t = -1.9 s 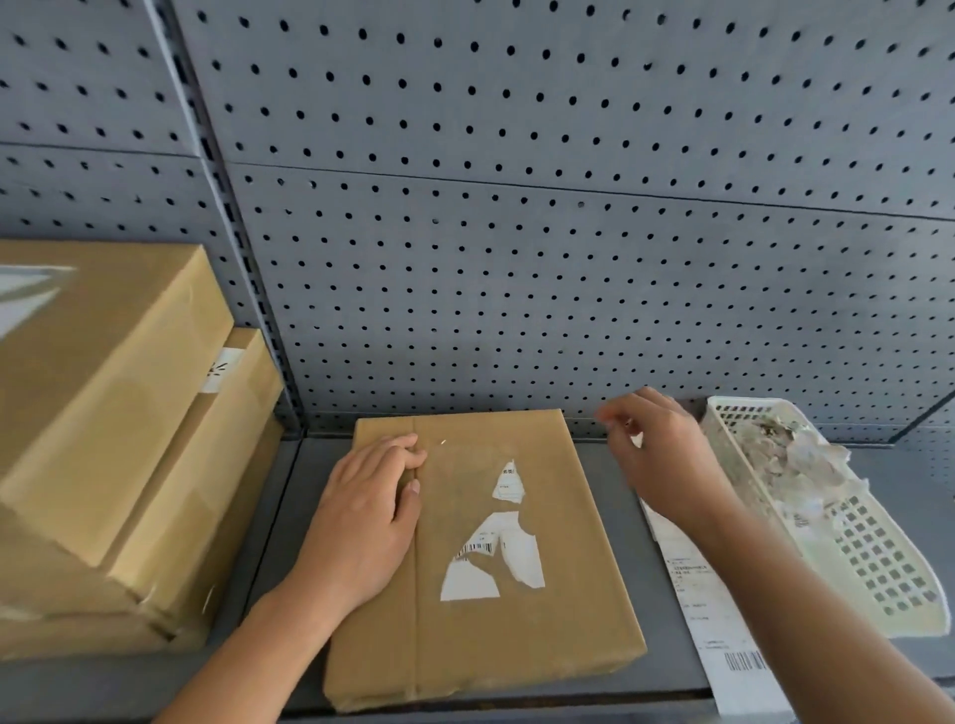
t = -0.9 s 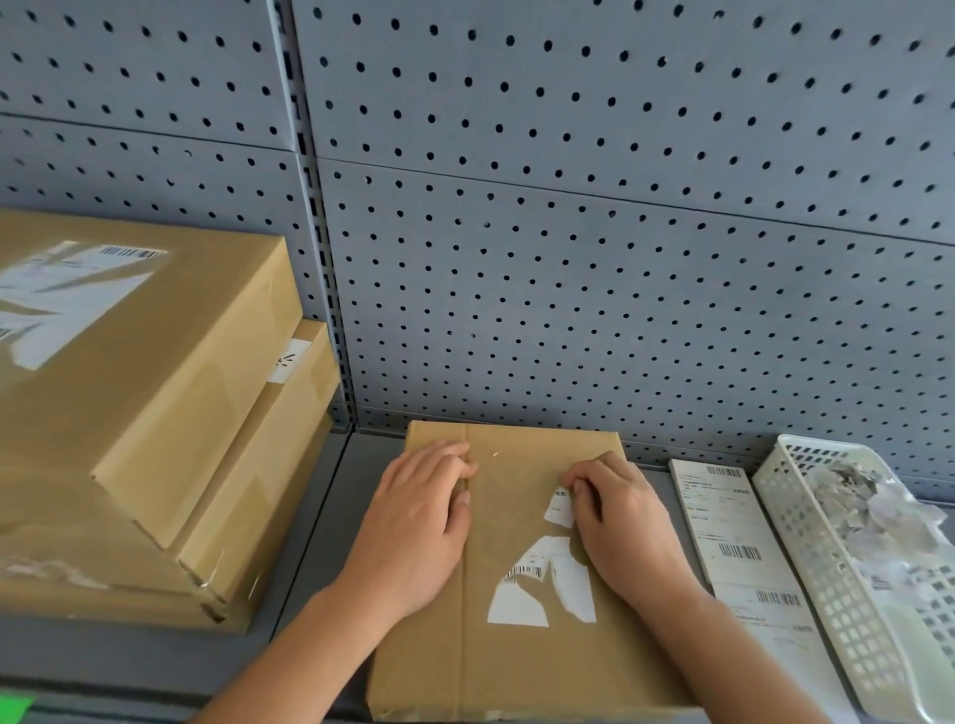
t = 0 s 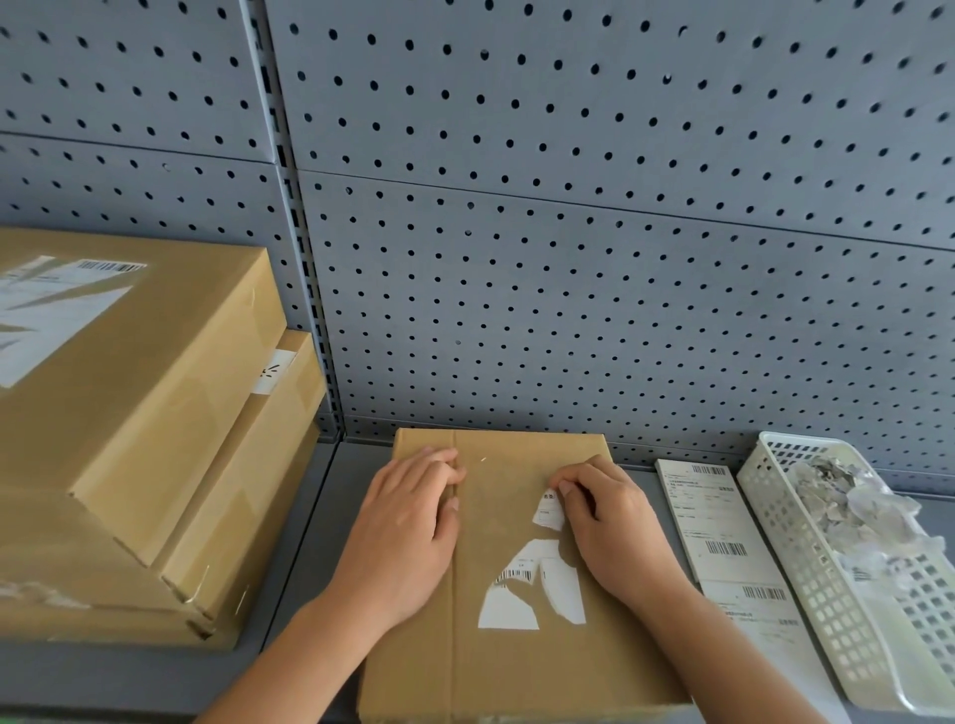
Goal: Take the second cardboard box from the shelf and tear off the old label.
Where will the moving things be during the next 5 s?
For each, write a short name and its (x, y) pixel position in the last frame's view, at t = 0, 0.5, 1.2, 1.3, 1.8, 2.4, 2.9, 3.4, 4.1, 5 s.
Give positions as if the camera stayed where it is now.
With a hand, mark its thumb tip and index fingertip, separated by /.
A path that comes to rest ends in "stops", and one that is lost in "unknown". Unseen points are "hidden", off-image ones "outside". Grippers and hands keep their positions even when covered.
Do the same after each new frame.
small triangular white label scrap: (549, 512) (549, 512) (549, 512) (549, 512) (549, 512) (563, 514) (656, 483) hidden hidden hidden
right hand: (568, 483)/(551, 491) (566, 490)/(554, 500) (567, 483)/(563, 493) (556, 487)/(556, 490) (577, 483)/(571, 496) (589, 500)/(587, 510) (674, 477)/(659, 472) (838, 486)/(820, 475) (905, 511)/(890, 505) (859, 488)/(837, 467)

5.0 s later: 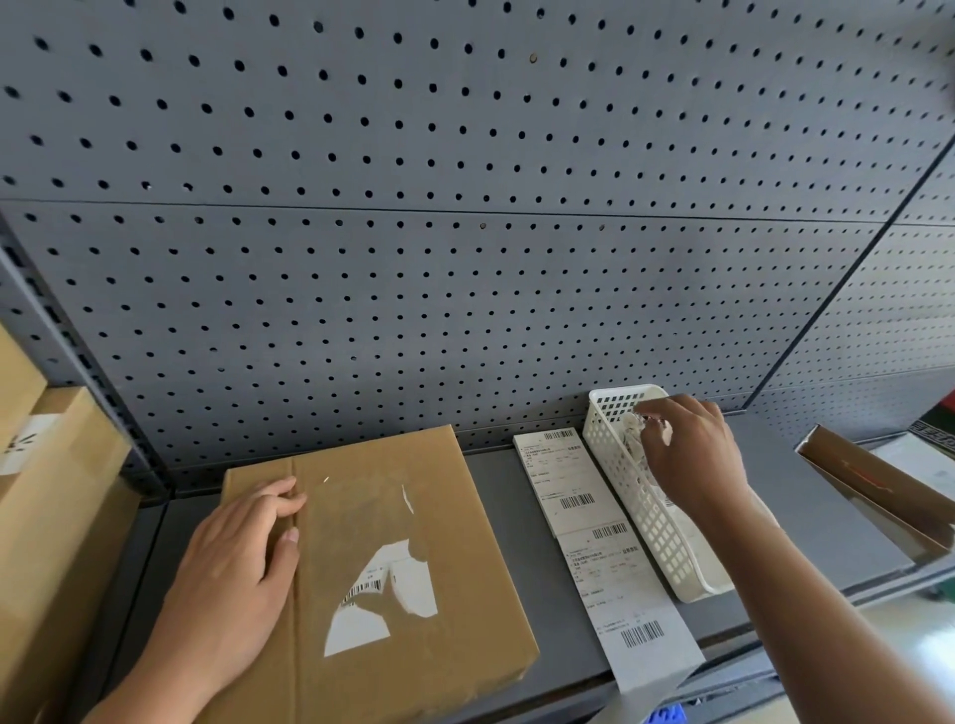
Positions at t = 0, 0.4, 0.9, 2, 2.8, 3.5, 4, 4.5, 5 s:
right hand: (654, 422)/(639, 408) (551, 416)/(534, 408) (428, 476)/(408, 484) (426, 490)/(409, 506) (428, 511)/(423, 514) (397, 545)/(385, 545) (398, 551)/(392, 561) (399, 540)/(385, 550) (398, 542)/(390, 558)

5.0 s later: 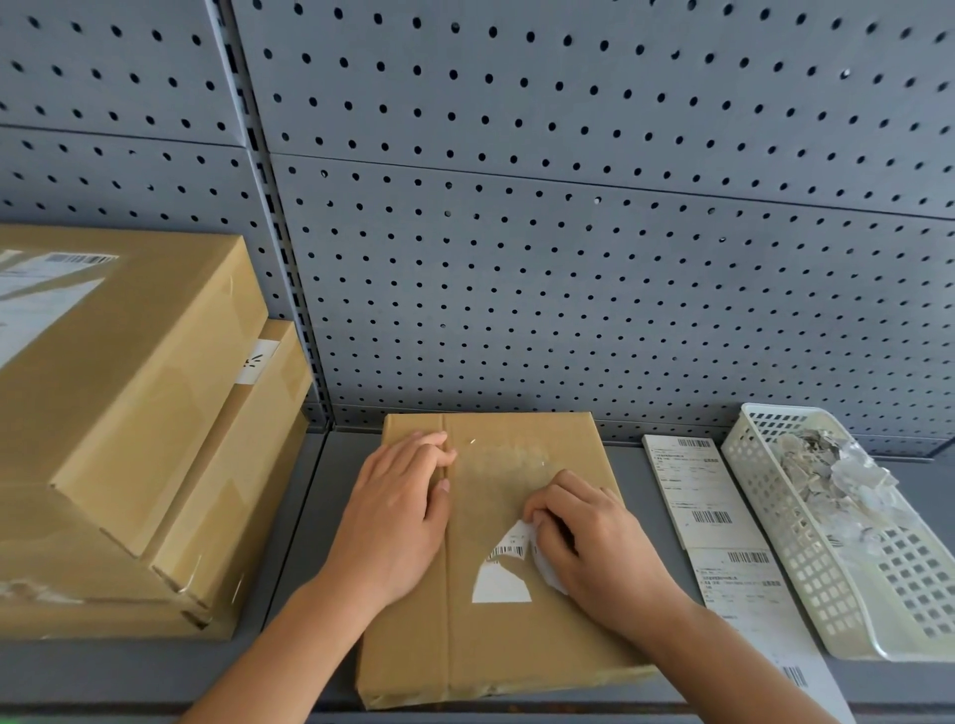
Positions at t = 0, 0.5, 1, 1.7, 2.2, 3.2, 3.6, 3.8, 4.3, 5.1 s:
large torn white label scrap: (537, 555) (537, 555) (537, 555) (537, 555) (537, 555) (546, 560) (553, 561) (556, 560) (609, 552) (746, 482)
right hand: (545, 515)/(534, 528) (541, 525)/(525, 524) (538, 527)/(531, 529) (535, 515)/(531, 519) (543, 519)/(533, 521) (536, 523)/(535, 524) (541, 517)/(531, 531) (561, 518)/(550, 531) (605, 506)/(598, 514) (658, 484)/(662, 487)

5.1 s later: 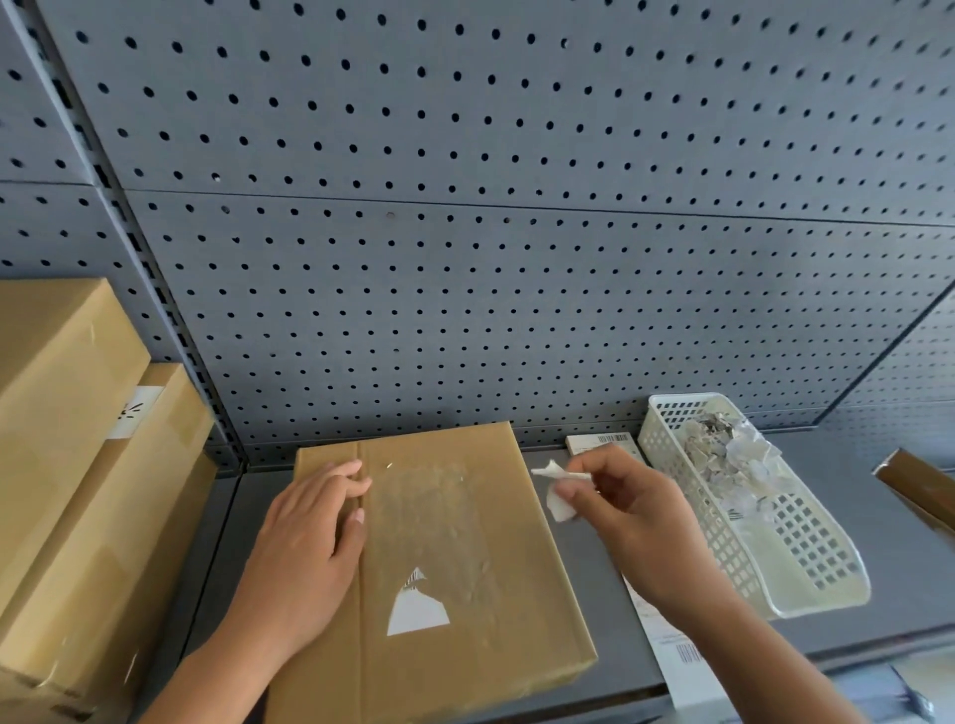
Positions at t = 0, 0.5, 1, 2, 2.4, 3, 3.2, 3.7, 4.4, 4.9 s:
large torn white label scrap: (563, 488) (660, 456) (754, 462) hidden hidden hidden hidden hidden hidden hidden
right hand: (560, 486)/(563, 489) (671, 455)/(670, 441) (771, 450)/(755, 446) (765, 431)/(752, 420) (676, 418)/(666, 408) (469, 532)/(449, 539) (441, 560)/(421, 573) (437, 560)/(419, 578) (437, 559)/(418, 577) (440, 571)/(418, 586)

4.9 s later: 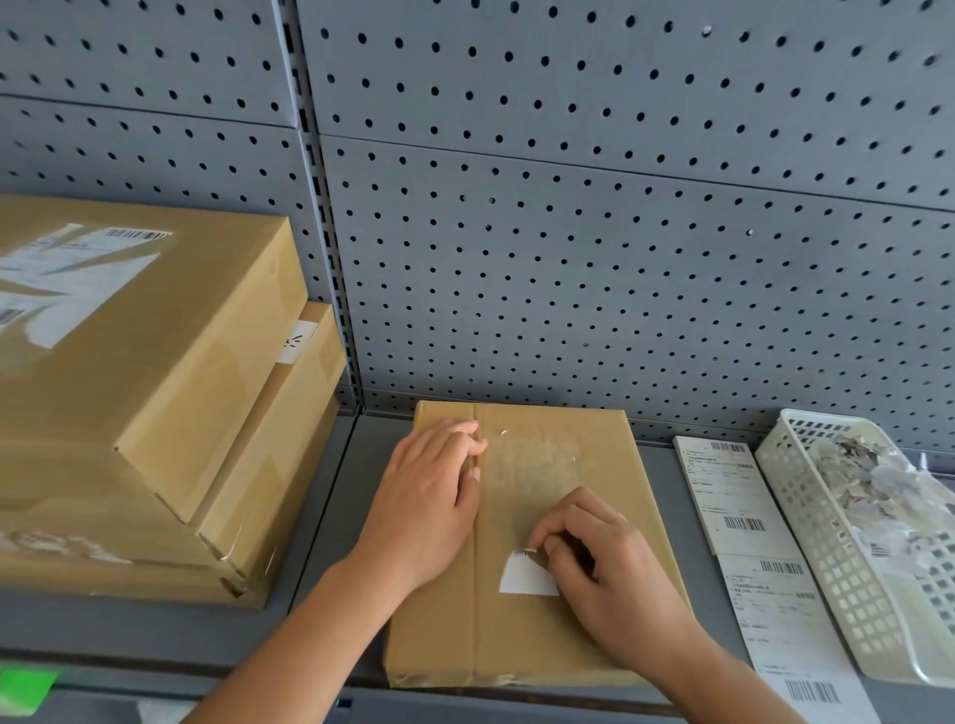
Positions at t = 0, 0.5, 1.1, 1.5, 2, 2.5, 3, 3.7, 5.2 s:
wedge-shaped white label scrap: (525, 576) (525, 576) (525, 576) (525, 576) (515, 580) (574, 534) (605, 534) (758, 503) hidden
right hand: (551, 543)/(531, 553) (538, 544)/(536, 554) (529, 562)/(517, 565) (527, 571)/(513, 566) (519, 567)/(514, 565) (582, 517)/(578, 523) (610, 529)/(605, 523) (756, 507)/(765, 494) (940, 514)/(919, 499)

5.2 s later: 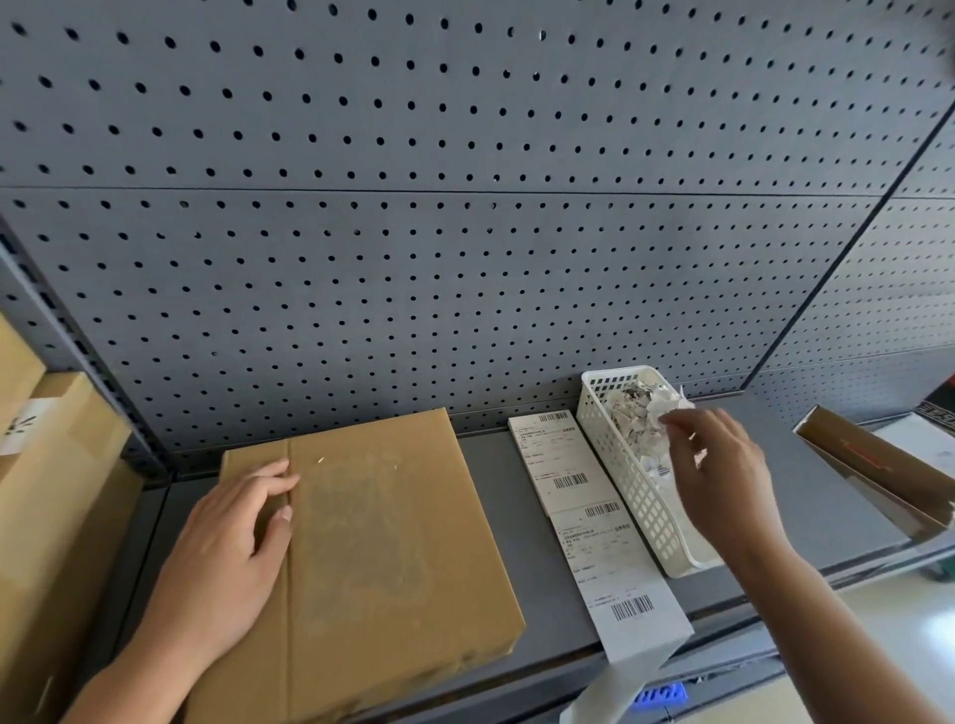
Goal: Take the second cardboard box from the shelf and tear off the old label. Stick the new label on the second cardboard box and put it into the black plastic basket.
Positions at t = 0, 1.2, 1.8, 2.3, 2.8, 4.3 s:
strip of white barcode labels: (585, 514) (572, 516) (573, 534) (573, 530) (601, 496) (567, 502)
left hand: (287, 508)/(301, 480) (547, 556)/(558, 542) (546, 536)/(557, 528) (541, 531)/(555, 527) (540, 507)/(528, 470) (520, 505)/(544, 500)
right hand: (677, 432)/(664, 423) (571, 582)/(590, 540) (595, 581)/(589, 582) (576, 530)/(615, 488) (635, 476)/(621, 474) (548, 506)/(547, 501)

